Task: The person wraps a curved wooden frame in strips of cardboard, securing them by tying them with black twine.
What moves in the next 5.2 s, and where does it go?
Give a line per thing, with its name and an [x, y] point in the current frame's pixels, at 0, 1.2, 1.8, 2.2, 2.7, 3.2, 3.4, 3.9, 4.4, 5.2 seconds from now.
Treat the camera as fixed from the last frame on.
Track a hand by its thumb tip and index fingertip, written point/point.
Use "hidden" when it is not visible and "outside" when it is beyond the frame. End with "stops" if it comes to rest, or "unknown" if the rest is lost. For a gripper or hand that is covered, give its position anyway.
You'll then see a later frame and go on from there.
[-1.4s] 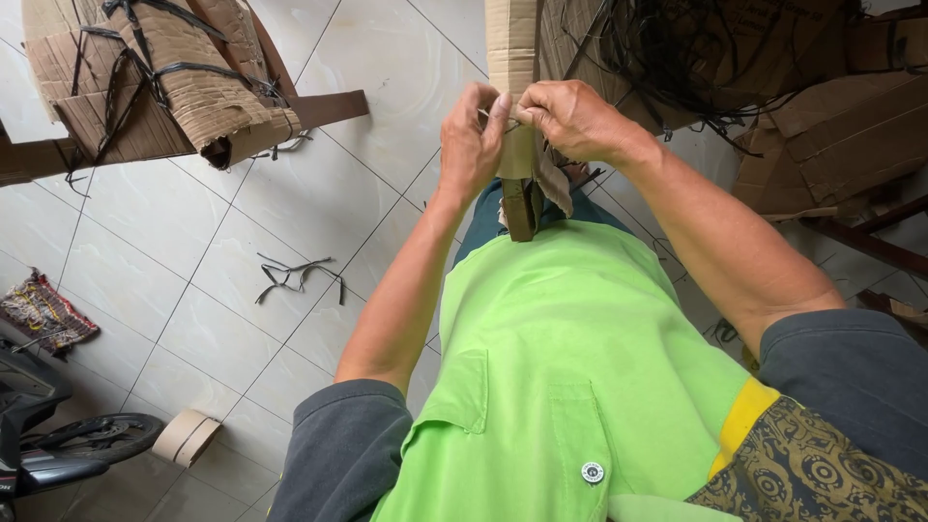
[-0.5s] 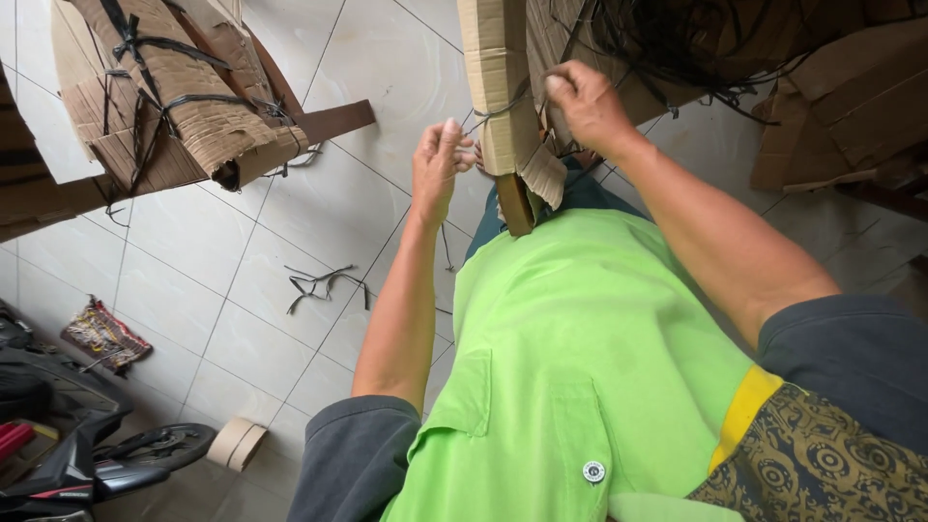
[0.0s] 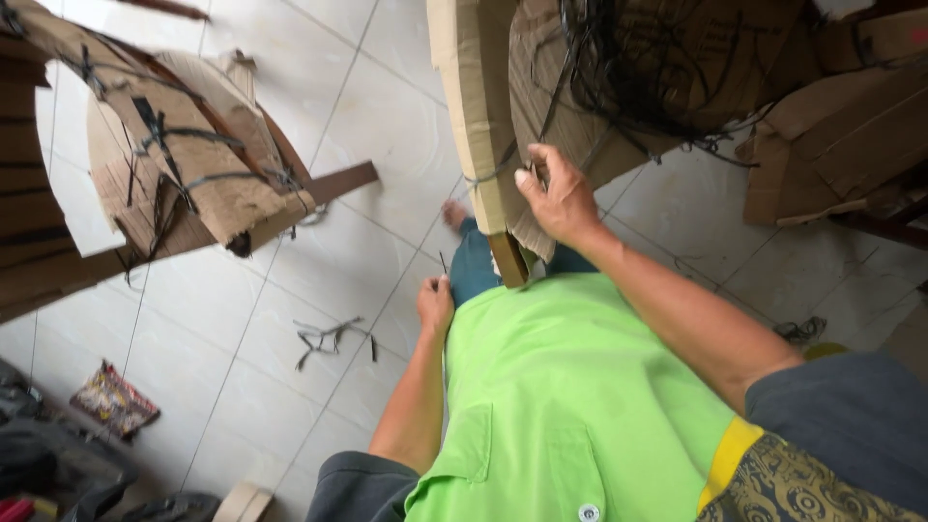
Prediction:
long curved cardboard strip: [476, 87] [571, 114] [629, 59] [609, 40] [611, 37] [631, 9] outside [642, 3] [576, 84] [570, 59]
long black twine piece: hidden hidden hidden hidden hidden hidden [620, 18] outside outside outside
left hand: [446, 275]/[445, 281] [516, 151]/[498, 137] outside outside outside outside outside outside outside outside
right hand: [521, 174]/[532, 148] [568, 199]/[581, 180] [567, 211]/[581, 174] [534, 162]/[575, 136] [516, 125]/[545, 111] [607, 47]/[611, 46] [624, 8]/[628, 4] outside outside outside

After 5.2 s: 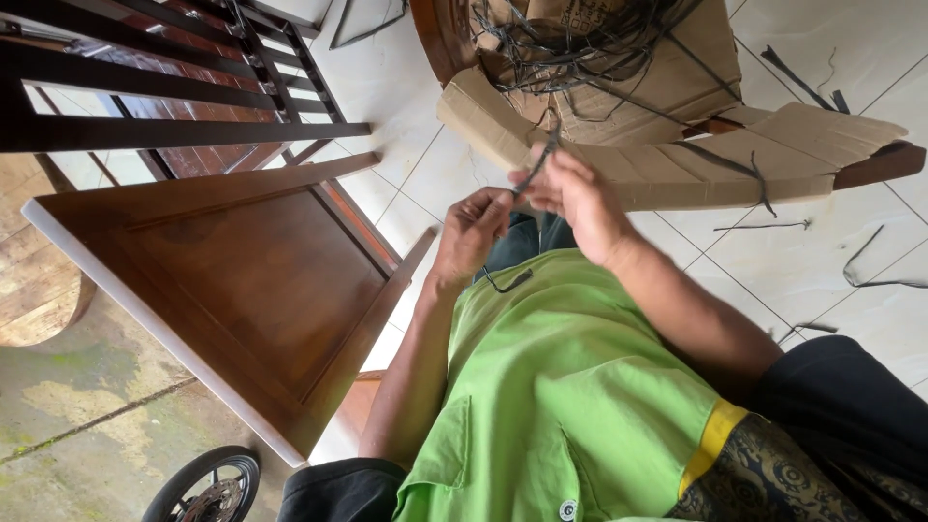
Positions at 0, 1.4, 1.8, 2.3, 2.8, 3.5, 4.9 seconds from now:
long curved cardboard strip: [638, 174] [516, 65] [535, 202] stops
long black twine piece: [522, 186] [612, 164] [615, 178] [555, 88] [503, 146] [506, 141] [498, 165]
left hand: [510, 193]/[520, 204] [505, 165]/[486, 150] [520, 173]/[509, 157] [478, 184]/[484, 204] [488, 150]/[504, 152] [517, 154]/[521, 156] [494, 175]/[497, 173]
right hand: [550, 154]/[531, 147] [545, 108]/[540, 120] [531, 125]/[535, 135] [561, 70]/[569, 92] [526, 154]/[516, 152] [529, 137]/[504, 127] [505, 140]/[510, 150]

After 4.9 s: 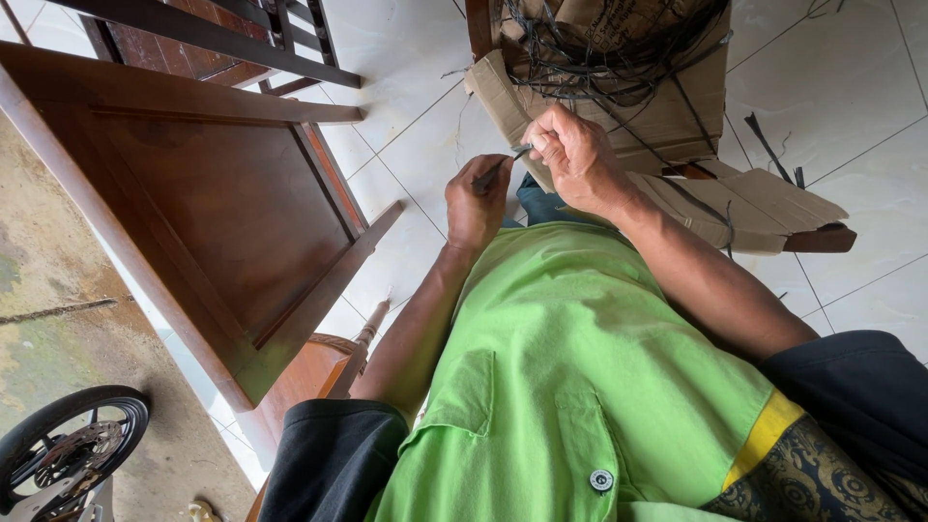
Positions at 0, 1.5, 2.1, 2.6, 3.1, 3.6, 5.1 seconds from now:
long black twine piece: [515, 155] [574, 134] [526, 147] [530, 165] [530, 155] [549, 143] [540, 133]
left hand: [506, 164]/[509, 163] [540, 154]/[531, 157] [526, 144]/[525, 128] [523, 165]/[522, 158] [529, 160]/[520, 173] [526, 147]/[538, 157] [537, 141]/[536, 144]
right hand: [532, 133]/[533, 144] [652, 102]/[646, 103] [539, 161]/[533, 141] [545, 161]/[547, 168] [544, 144]/[549, 149] [582, 136]/[574, 146] [554, 144]/[556, 145]

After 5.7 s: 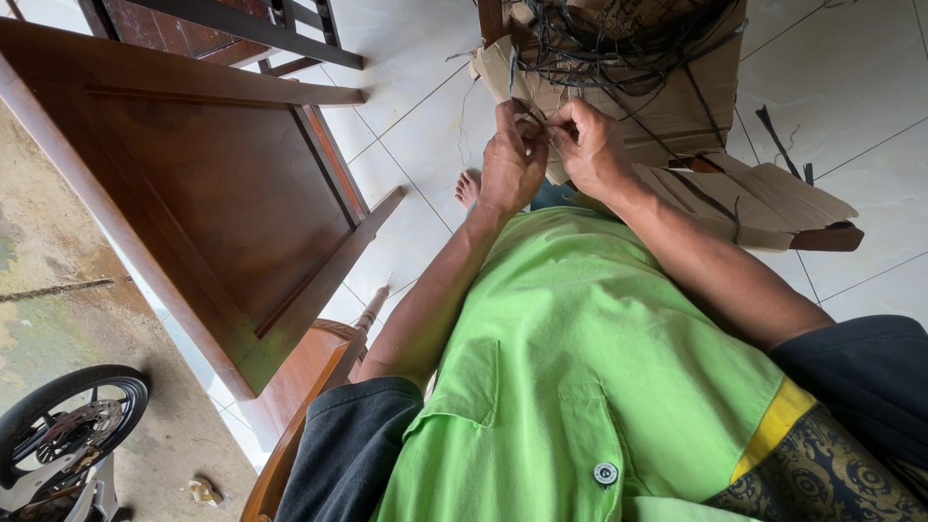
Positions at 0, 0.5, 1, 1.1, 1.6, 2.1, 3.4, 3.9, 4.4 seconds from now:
long black twine piece: [534, 119] [527, 123] [529, 123] [540, 130] [545, 122] [545, 121] [545, 139] stops
left hand: [545, 139]/[528, 111] [545, 148]/[534, 103] [538, 145]/[535, 107] [533, 148]/[535, 112] [537, 146]/[537, 139] [543, 149]/[541, 135] [537, 148]/[535, 152] [542, 151]/[541, 141] [535, 151]/[535, 147]
right hand: [550, 126]/[551, 122] [547, 133]/[543, 130] [551, 141]/[553, 141] [554, 136]/[550, 144] [546, 138]/[547, 144] stops

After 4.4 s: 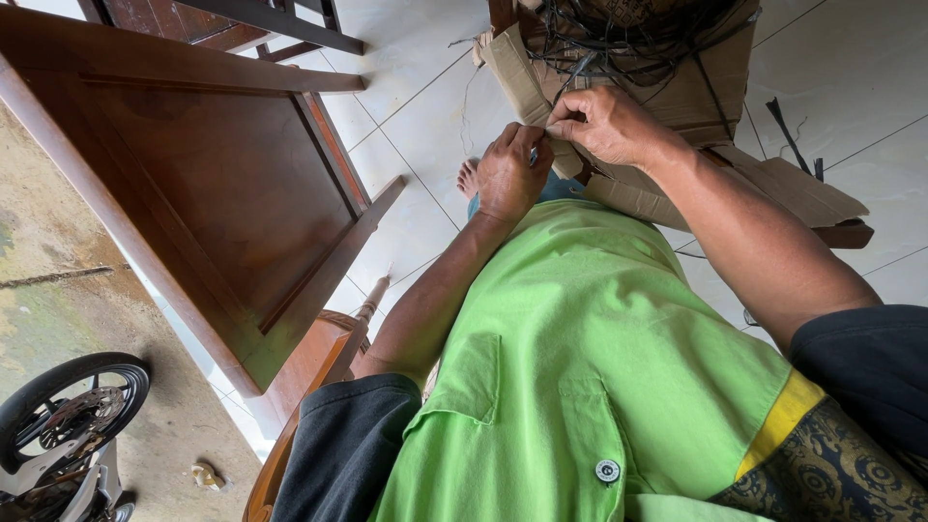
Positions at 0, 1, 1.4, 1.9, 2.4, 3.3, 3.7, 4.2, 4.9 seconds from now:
right hand: [549, 130]/[552, 133] [553, 138]/[551, 127] [559, 128]/[555, 119] [559, 126]/[552, 119] [559, 117]/[559, 112] stops

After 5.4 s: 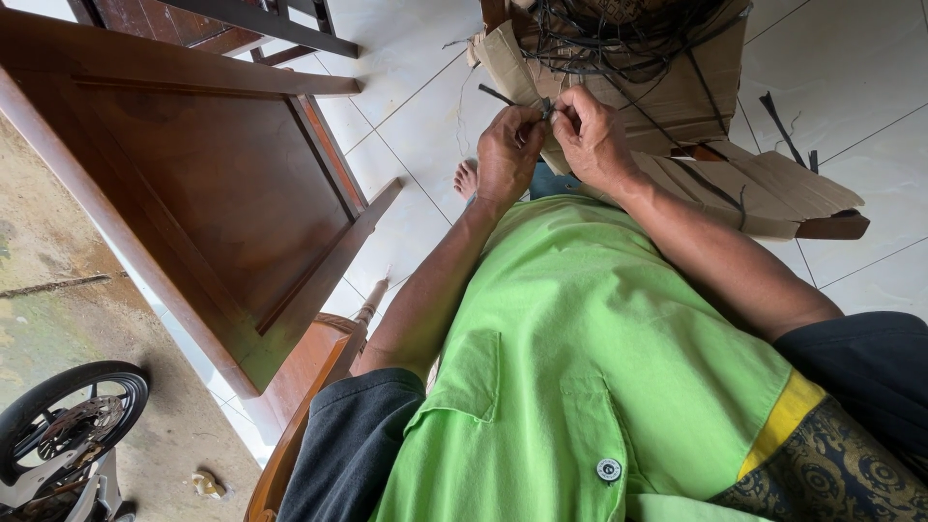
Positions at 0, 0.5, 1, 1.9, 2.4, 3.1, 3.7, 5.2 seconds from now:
long black twine piece: [541, 107] [537, 89] [557, 110] [559, 110] [534, 94] [540, 95] [536, 108] [545, 123]
left hand: [539, 128]/[541, 123] [542, 125]/[540, 127] [532, 120]/[542, 125] [546, 115]/[542, 112] [549, 112]/[542, 133] [546, 103]/[548, 123] [535, 128]/[529, 91] [544, 133]/[541, 135]
right hand: [559, 114]/[557, 110] [554, 110]/[555, 111] [588, 71]/[565, 103] [596, 92]/[577, 113] [558, 92]/[546, 78] [549, 111]/[552, 109] [551, 131]/[546, 115] [548, 120]/[549, 124]

